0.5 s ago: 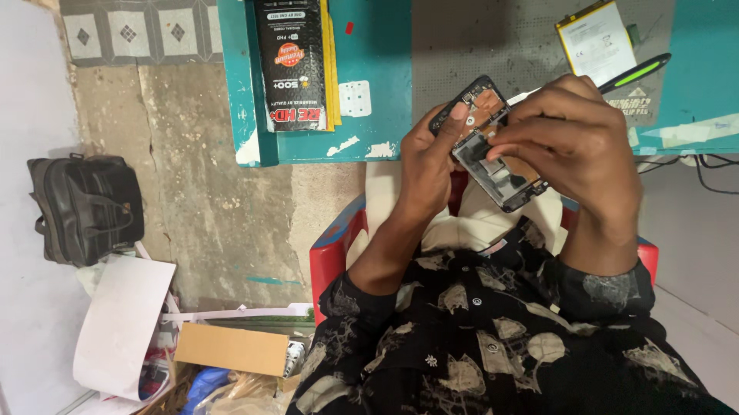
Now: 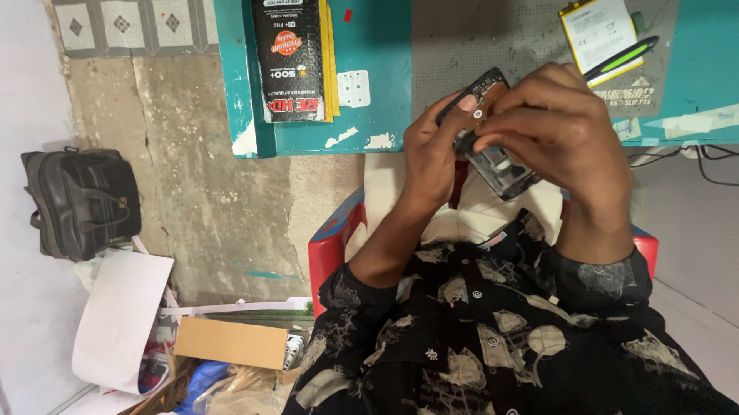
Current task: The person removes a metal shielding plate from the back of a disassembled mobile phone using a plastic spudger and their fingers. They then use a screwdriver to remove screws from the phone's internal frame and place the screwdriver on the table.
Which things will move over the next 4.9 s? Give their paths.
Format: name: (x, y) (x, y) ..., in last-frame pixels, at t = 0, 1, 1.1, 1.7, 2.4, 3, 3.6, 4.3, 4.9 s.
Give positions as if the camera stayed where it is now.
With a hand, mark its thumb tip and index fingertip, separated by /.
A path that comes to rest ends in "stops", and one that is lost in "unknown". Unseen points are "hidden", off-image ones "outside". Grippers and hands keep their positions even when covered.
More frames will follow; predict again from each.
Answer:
opened black smartphone: (487, 134) (484, 137) (489, 131) (485, 138) (487, 139) (486, 144) (491, 154) (507, 165) (508, 169)
green and black brush: (596, 71) (594, 77) (603, 70) (614, 72) (612, 52) (616, 67) (582, 106) (608, 141) (616, 154)
left hand: (466, 103)/(477, 92) (466, 104)/(476, 93) (464, 106)/(474, 94) (453, 108)/(464, 97) (463, 112)/(471, 100) (462, 111)/(470, 101) (458, 109)/(479, 110) (465, 130)/(480, 114) (472, 137)/(492, 121)
right hand: (480, 143)/(489, 123) (485, 144)/(487, 133) (482, 141)/(486, 126) (513, 117)/(526, 101) (505, 116)/(513, 100) (509, 114)/(519, 97) (536, 120)/(546, 70) (539, 120)/(549, 111) (542, 133)/(554, 118)

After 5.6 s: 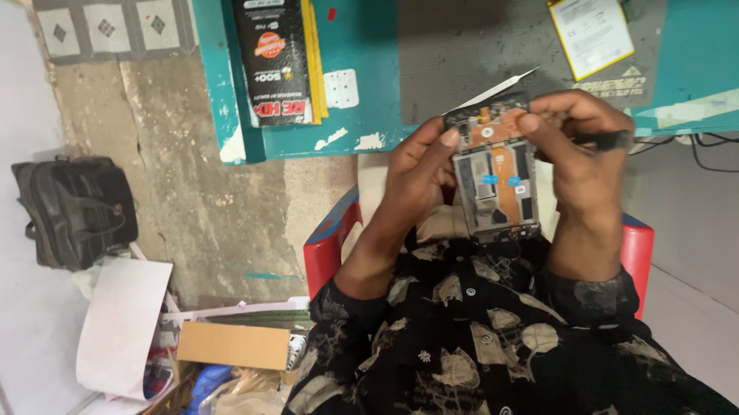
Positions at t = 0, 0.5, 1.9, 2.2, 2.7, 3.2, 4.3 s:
opened black smartphone: (493, 166) (424, 170) (444, 102) (450, 95) (445, 84) (447, 82) (452, 75)
green and black brush: (589, 124) (557, 61) (533, 19) stops
white phone battery with yellow edges: (591, 33) (591, 33) (621, 4) (537, 97) (456, 119) (453, 106) (464, 95)
left hand: (451, 132)/(477, 120) (389, 127)/(416, 122) (387, 67)/(429, 27) (393, 69)/(424, 25) (390, 73)/(417, 23) (392, 70)/(419, 23) (394, 62)/(426, 18)
right hand: (523, 113)/(530, 101) (529, 34)/outside (581, 53)/outside (510, 119)/(563, 75) (438, 143)/(455, 113) (435, 122)/(460, 90) (449, 113)/(460, 90)

